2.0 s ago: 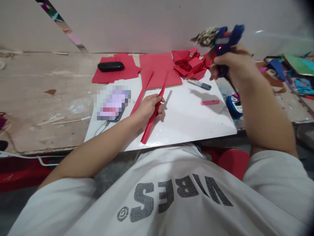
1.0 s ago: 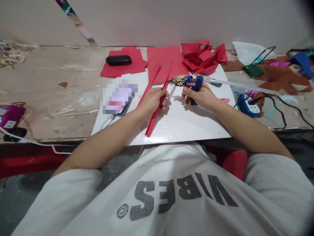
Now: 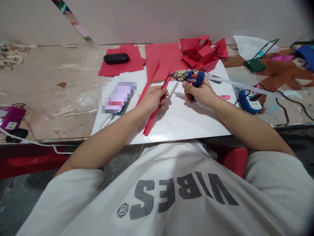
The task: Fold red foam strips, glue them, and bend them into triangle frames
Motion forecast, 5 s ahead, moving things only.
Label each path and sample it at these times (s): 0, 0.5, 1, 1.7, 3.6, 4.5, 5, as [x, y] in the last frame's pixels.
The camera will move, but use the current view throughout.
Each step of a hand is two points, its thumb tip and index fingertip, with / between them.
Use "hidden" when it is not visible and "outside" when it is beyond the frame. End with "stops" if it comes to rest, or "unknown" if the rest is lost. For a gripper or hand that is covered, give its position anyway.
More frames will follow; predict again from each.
blue hot glue gun: [192, 78] [191, 82] [188, 84] [186, 87] hidden [246, 80] [246, 80]
folded red foam strip: [159, 101] [158, 101] [156, 103] [156, 104] [168, 114] [172, 124] [171, 124]
left hand: [166, 90]/[166, 94] [167, 90]/[166, 93] [165, 91]/[166, 93] [163, 93]/[164, 96] [158, 119]/[168, 112] [164, 128]/[170, 129] [181, 136]/[181, 124]
right hand: [178, 80]/[187, 89] [177, 87]/[184, 91] [175, 89]/[183, 94] [175, 92]/[183, 101] unknown

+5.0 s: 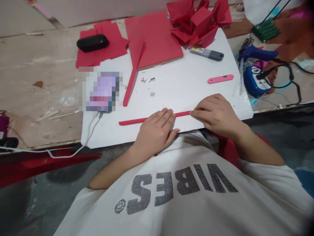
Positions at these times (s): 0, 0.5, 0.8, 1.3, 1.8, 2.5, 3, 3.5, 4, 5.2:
folded red foam strip: [166, 117] [165, 117] [163, 119] [163, 117] [167, 126] [155, 107] [163, 73] [162, 86] [164, 84] [159, 80]
left hand: [178, 128]/[177, 115] [185, 134]/[182, 114] [183, 132]/[180, 116] [184, 132]/[176, 118] [171, 129]/[166, 127] [153, 112]/[150, 119] [168, 74]/[159, 80] [172, 69]/[167, 80] [167, 84]/[162, 90] [162, 79]/[158, 83]
right hand: [200, 111]/[191, 116] [194, 115]/[183, 116] [192, 115]/[183, 118] [192, 116]/[185, 120] [187, 122]/[187, 121] unknown

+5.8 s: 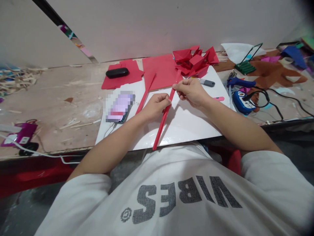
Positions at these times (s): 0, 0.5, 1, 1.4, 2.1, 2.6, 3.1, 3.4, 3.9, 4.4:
folded red foam strip: [169, 102] [169, 102] [171, 102] [174, 101] [180, 96] [194, 87] [187, 85] [185, 83] [178, 76] [186, 68]
left hand: [172, 103]/[165, 106] [173, 95]/[171, 101] [173, 97]/[170, 102] [175, 103]/[170, 106] [177, 114]/[172, 113] [177, 124]/[174, 124] [181, 101]/[181, 112] [179, 101]/[176, 111] [178, 98]/[176, 107] [178, 107]/[173, 108]
right hand: [168, 86]/[179, 91] [169, 84]/[177, 90] [168, 83]/[179, 89] [174, 77]/[182, 84] [185, 68]/[193, 74] [206, 56]/[208, 61] [203, 54]/[205, 62] [197, 57]/[198, 65] [164, 89]/[177, 91] [171, 79]/[183, 82]

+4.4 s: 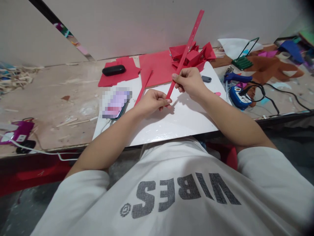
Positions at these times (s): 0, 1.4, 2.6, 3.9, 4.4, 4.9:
folded red foam strip: [182, 63] [182, 67] [180, 74] [159, 84] [159, 85] [156, 80]
left hand: [174, 102]/[169, 104] [170, 91]/[160, 101] [164, 93]/[167, 98] [159, 88]/[160, 92] [160, 87]/[161, 92] [156, 85]/[159, 90]
right hand: [167, 75]/[178, 78] [171, 79]/[173, 76] [176, 77]/[178, 78] unknown

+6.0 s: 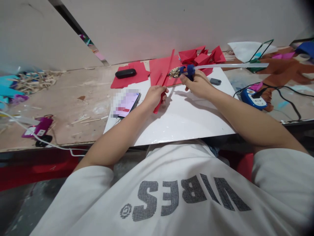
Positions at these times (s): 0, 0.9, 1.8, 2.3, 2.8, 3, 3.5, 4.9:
blue hot glue gun: [184, 71] [185, 73] [185, 73] [188, 70] [190, 67] [191, 66] [187, 70] [186, 74]
folded red foam strip: [165, 81] [166, 81] [167, 79] [171, 76] [170, 75] [167, 69] [169, 70] [172, 70]
right hand: [174, 76]/[182, 81] [176, 75]/[184, 82] [177, 76]/[185, 83] [179, 71]/[186, 80] [183, 67]/[186, 77] [183, 66]/[187, 77] [178, 72]/[185, 82] [176, 77]/[186, 83]

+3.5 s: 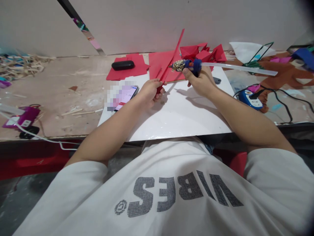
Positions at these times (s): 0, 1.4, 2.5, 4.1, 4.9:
blue hot glue gun: [189, 66] [187, 69] [191, 66] [247, 80] [238, 83]
folded red foam strip: [170, 64] [173, 65] [174, 65] [195, 95] [179, 125]
left hand: [164, 83]/[164, 83] [165, 85]/[165, 85] [163, 86]/[164, 84] [170, 103]/[170, 111] [156, 129]/[162, 132]
right hand: [180, 67]/[186, 79] [177, 72]/[186, 79] [181, 69]/[188, 77] [232, 86]/[247, 82] [197, 124]/[195, 128]

